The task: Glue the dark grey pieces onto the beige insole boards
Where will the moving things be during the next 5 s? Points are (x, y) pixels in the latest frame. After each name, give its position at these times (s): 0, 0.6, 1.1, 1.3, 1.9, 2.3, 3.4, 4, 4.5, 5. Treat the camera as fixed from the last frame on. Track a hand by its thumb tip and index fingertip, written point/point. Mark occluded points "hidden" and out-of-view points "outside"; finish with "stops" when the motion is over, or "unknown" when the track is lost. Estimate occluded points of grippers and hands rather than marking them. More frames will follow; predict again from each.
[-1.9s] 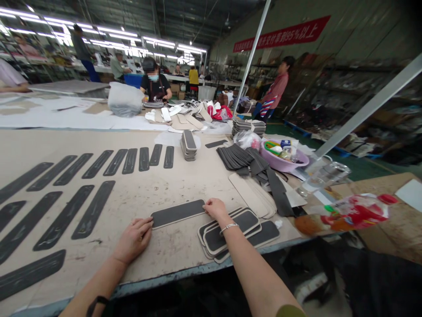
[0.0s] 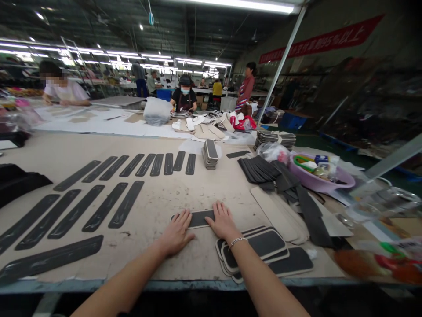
dark grey rounded strip: (198, 218) (193, 218) (195, 218) (197, 218) (245, 242) (254, 232) stops
beige insole board: (198, 226) (193, 225) (196, 226) (197, 227) (248, 250) (254, 239) stops
dark grey rounded strip: (53, 258) (53, 258) (53, 258) (53, 258) hidden hidden (29, 273) (32, 272) (104, 223) (170, 213)
beige insole board: (277, 213) (277, 213) (277, 213) (277, 213) (277, 213) (275, 204) (184, 226) (184, 226) (187, 223) (189, 229)
left hand: (195, 235)/(194, 215) (181, 232)/(181, 213) (183, 232)/(180, 212) (181, 230)/(179, 212) (176, 229)/(181, 219) (176, 229)/(180, 220) (93, 256)/(93, 259) (92, 250)/(93, 255) (79, 222)/(79, 221) (137, 217)/(131, 211)
right hand: (207, 218)/(215, 204) (201, 222)/(208, 206) (215, 214)/(222, 203) (217, 207)/(222, 198) (271, 219)/(268, 219) (281, 219)/(285, 214) (204, 221)/(201, 216) (198, 236)/(189, 231) (197, 230)/(188, 220) (198, 215)/(193, 220)

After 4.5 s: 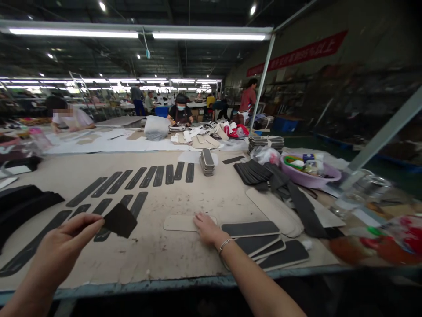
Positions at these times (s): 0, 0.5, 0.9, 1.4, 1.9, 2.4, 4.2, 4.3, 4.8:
dark grey rounded strip: (120, 220) (172, 210) (175, 218) (190, 220) (190, 221) (190, 220) (188, 220) (187, 219) (184, 219)
left hand: (100, 220)/(99, 221) (146, 213)/(140, 210) (148, 220)/(145, 219) (167, 219)/(164, 225) (166, 223)/(163, 231) (167, 223)/(163, 231) (167, 225)/(167, 224) stops
right hand: (198, 231)/(190, 223) (198, 215)/(194, 221) (203, 223)/(204, 224) (214, 219)/(216, 216) (215, 220)/(216, 220) (215, 220)/(216, 220) unknown

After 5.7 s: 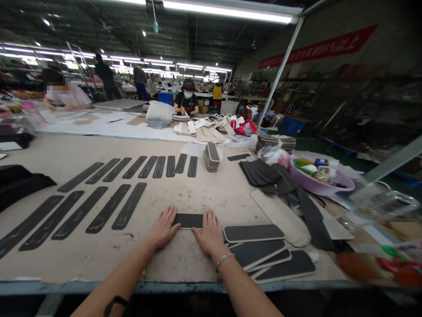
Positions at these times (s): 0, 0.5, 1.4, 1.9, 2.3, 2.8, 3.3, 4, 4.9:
dark grey rounded strip: (189, 220) (193, 219) (249, 241) (257, 257) (218, 249) (167, 248) (162, 250) (162, 250) (171, 245)
beige insole board: (189, 228) (193, 226) (251, 252) (258, 269) (219, 261) (167, 259) (163, 261) (163, 261) (172, 254)
left hand: (179, 225)/(176, 210) (177, 223)/(175, 210) (227, 235)/(221, 241) (238, 251)/(231, 257) (202, 243)/(197, 256) (154, 241)/(156, 239) stops
right hand: (195, 227)/(206, 212) (208, 212)/(210, 209) (286, 219)/(279, 221) (299, 237)/(289, 237) (252, 228)/(248, 228) (187, 241)/(185, 239) (177, 241)/(177, 244) (178, 239)/(178, 243) (186, 245)/(193, 227)

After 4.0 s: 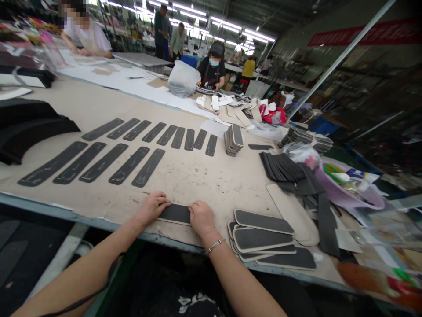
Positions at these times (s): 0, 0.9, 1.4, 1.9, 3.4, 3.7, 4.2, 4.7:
dark grey rounded strip: (175, 213) (187, 212) (208, 210) (249, 217) (254, 216) stops
beige insole board: (175, 222) (190, 222) (215, 222) (255, 227) stops
dark grey rounded strip: (149, 167) (149, 167) (149, 167) (149, 167) (149, 167) (146, 168) (159, 189) (175, 216)
beige insole board: (291, 213) (291, 213) (291, 213) (291, 213) (212, 201) (183, 211) (199, 217) (199, 217)
right hand: (191, 208)/(190, 211) (200, 215)/(207, 201) (214, 200)/(211, 195) (284, 199)/(279, 193) (228, 193)/(224, 192) (198, 204)/(193, 200) (205, 193)/(202, 188) (215, 220)/(212, 226)

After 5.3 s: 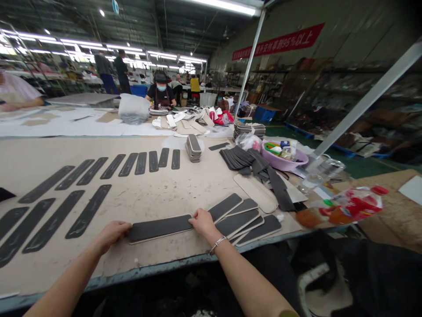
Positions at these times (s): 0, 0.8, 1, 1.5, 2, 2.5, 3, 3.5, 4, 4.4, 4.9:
dark grey rounded strip: (160, 227) (162, 230) (162, 230) (161, 229) (165, 231) (164, 229) (166, 228) stops
left hand: (133, 226)/(129, 233) (135, 231)/(130, 237) (134, 233)/(131, 238) (133, 229)/(129, 233) (137, 251)/(142, 241) (137, 249)/(141, 240) (152, 242)/(152, 229) (157, 239)/(152, 222) stops
right hand: (191, 221)/(193, 219) (192, 222)/(194, 224) (192, 223)/(195, 224) (192, 222)/(194, 222) (192, 223)/(195, 224) (192, 223)/(195, 223) (191, 222)/(193, 223) (191, 222)/(193, 222) (190, 221)/(192, 221) (186, 217)/(190, 212) (175, 236)/(183, 214)

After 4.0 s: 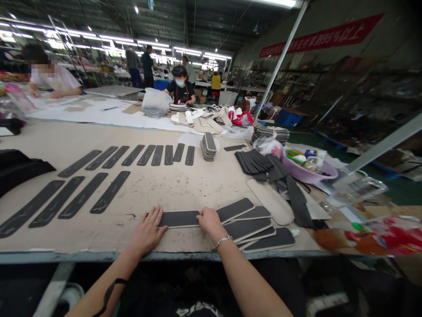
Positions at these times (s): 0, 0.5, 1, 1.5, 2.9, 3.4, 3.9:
dark grey rounded strip: (178, 218) (177, 219) (175, 218) (170, 223) (244, 226) stops
beige insole board: (178, 226) (177, 227) (175, 226) (170, 231) (246, 233) stops
beige insole board: (270, 201) (270, 201) (270, 201) (270, 201) (264, 189) (230, 201) (173, 222)
left hand: (166, 227)/(163, 211) (166, 227)/(164, 210) (165, 226)/(163, 210) (185, 237)/(182, 216) unknown
right hand: (198, 216)/(200, 217) (196, 212)/(199, 208) (183, 227)/(192, 208) (187, 230)/(194, 212) (262, 194)/(266, 190) unknown

